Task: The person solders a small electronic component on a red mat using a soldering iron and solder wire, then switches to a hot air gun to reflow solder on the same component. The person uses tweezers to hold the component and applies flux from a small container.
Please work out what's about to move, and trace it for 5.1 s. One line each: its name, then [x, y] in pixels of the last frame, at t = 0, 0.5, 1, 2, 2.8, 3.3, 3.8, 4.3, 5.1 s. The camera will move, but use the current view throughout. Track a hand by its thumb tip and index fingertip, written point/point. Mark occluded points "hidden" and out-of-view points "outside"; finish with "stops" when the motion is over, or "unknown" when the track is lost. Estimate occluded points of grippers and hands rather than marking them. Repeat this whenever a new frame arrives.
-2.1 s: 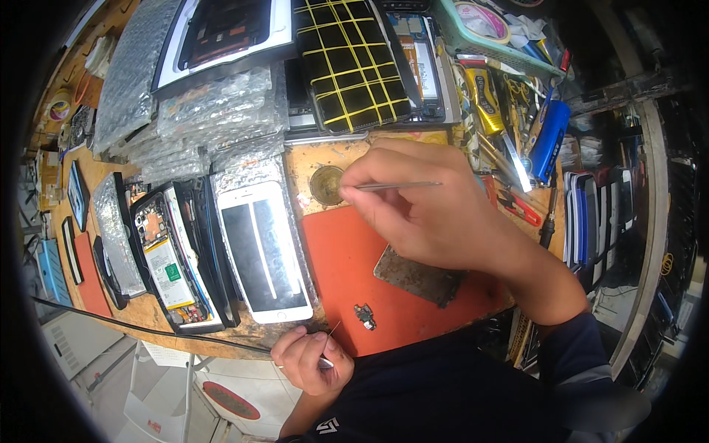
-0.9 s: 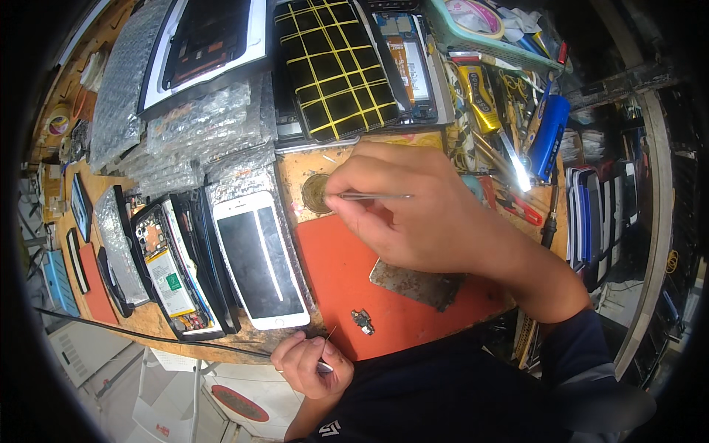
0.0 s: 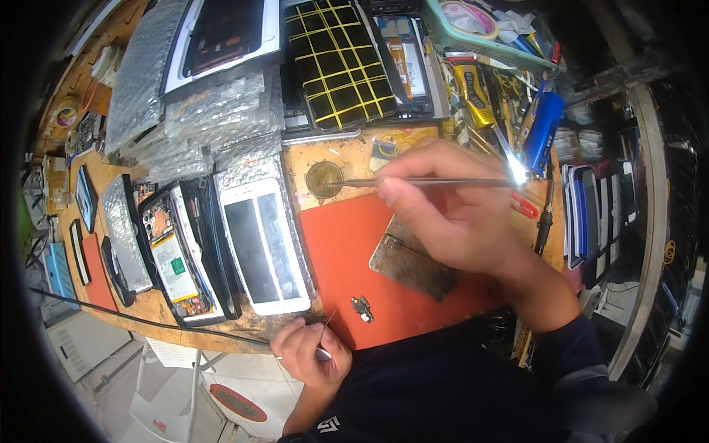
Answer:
metal tweezers: [415, 182] [455, 323] [412, 342] [406, 340] [389, 226] [408, 238] [439, 184] [443, 217] [445, 206]
small white spool of solder wire: [322, 353] [301, 347] [330, 351] [337, 341] [317, 342] [313, 342] [311, 342] [307, 339] [313, 350]
left hand: [321, 328]/[317, 325] [300, 318]/[301, 315] [341, 320]/[340, 314] [348, 313]/[347, 303] [324, 316]/[316, 310] [323, 315]/[317, 318] [321, 315]/[313, 318] [315, 313]/[309, 315] [320, 328]/[317, 331]
right hand: [388, 184]/[384, 178] [438, 317]/[445, 318] [398, 337]/[407, 339] [399, 339]/[403, 339] [380, 228]/[366, 216] [392, 233]/[381, 224] [410, 187]/[405, 178] [445, 226]/[434, 215] [540, 235]/[533, 217]

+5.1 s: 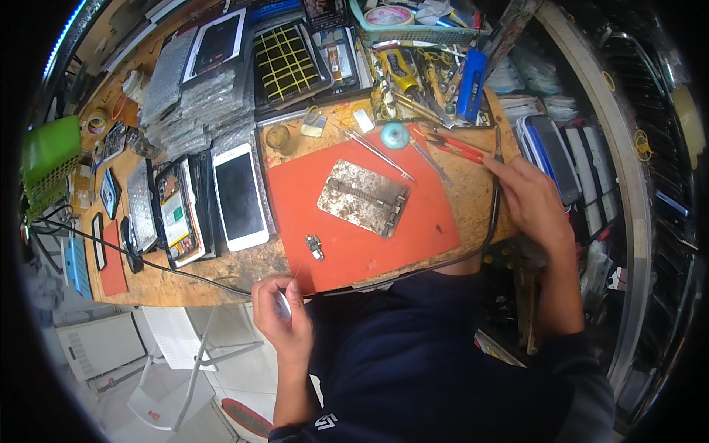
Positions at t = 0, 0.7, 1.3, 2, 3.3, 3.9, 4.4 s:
black-handled soldering iron: [497, 168] [424, 244] [390, 273] [371, 268] stops
small white spool of solder wire: [282, 303] [275, 312] [287, 311] hidden [303, 310] stops
right hand: [500, 185]/[486, 166] [437, 274]/[435, 247] [401, 288]/[396, 275] [384, 281]/[377, 269] [384, 291]/[375, 277] stops

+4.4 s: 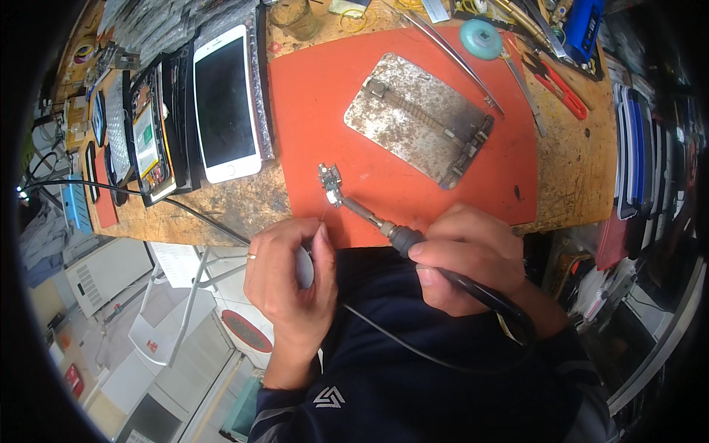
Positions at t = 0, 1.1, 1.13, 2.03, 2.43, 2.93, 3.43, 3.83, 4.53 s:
small white spool of solder wire: [302, 267] [304, 272] [304, 267] [287, 255] [291, 238] [294, 239] [295, 238] [295, 224] [295, 222]
left hand: [317, 230]/[313, 226] [318, 231]/[313, 228] [318, 230]/[313, 227] [297, 214]/[295, 197] [305, 202]/[307, 167] [311, 201]/[310, 166] [314, 202]/[314, 166] [307, 184]/[308, 162] [313, 185]/[314, 165]

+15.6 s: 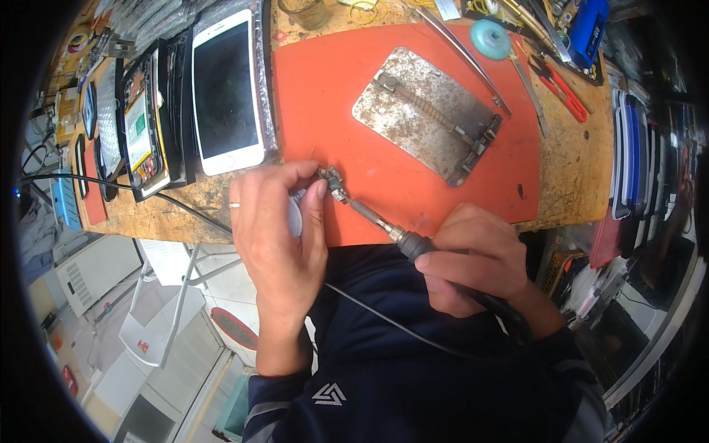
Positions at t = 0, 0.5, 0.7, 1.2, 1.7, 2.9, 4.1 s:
black-handled soldering iron: [417, 247] [418, 246] [416, 245] [416, 245] [427, 250] [428, 257] [420, 254]
small white spool of solder wire: [294, 216] [296, 216] [296, 216] [298, 214] [297, 217] [302, 267] [307, 250]
left hand: [314, 188]/[306, 172] [313, 187]/[308, 172] [314, 186]/[310, 171] [314, 185]/[310, 169] [309, 187]/[309, 171] [322, 233]/[309, 240] [324, 212]/[314, 174]
right hand: [424, 271]/[416, 258] [424, 270]/[416, 258] [424, 270]/[416, 257] [425, 268]/[418, 256] [433, 270]/[425, 261] [431, 287]/[423, 270] [427, 284]/[418, 265]

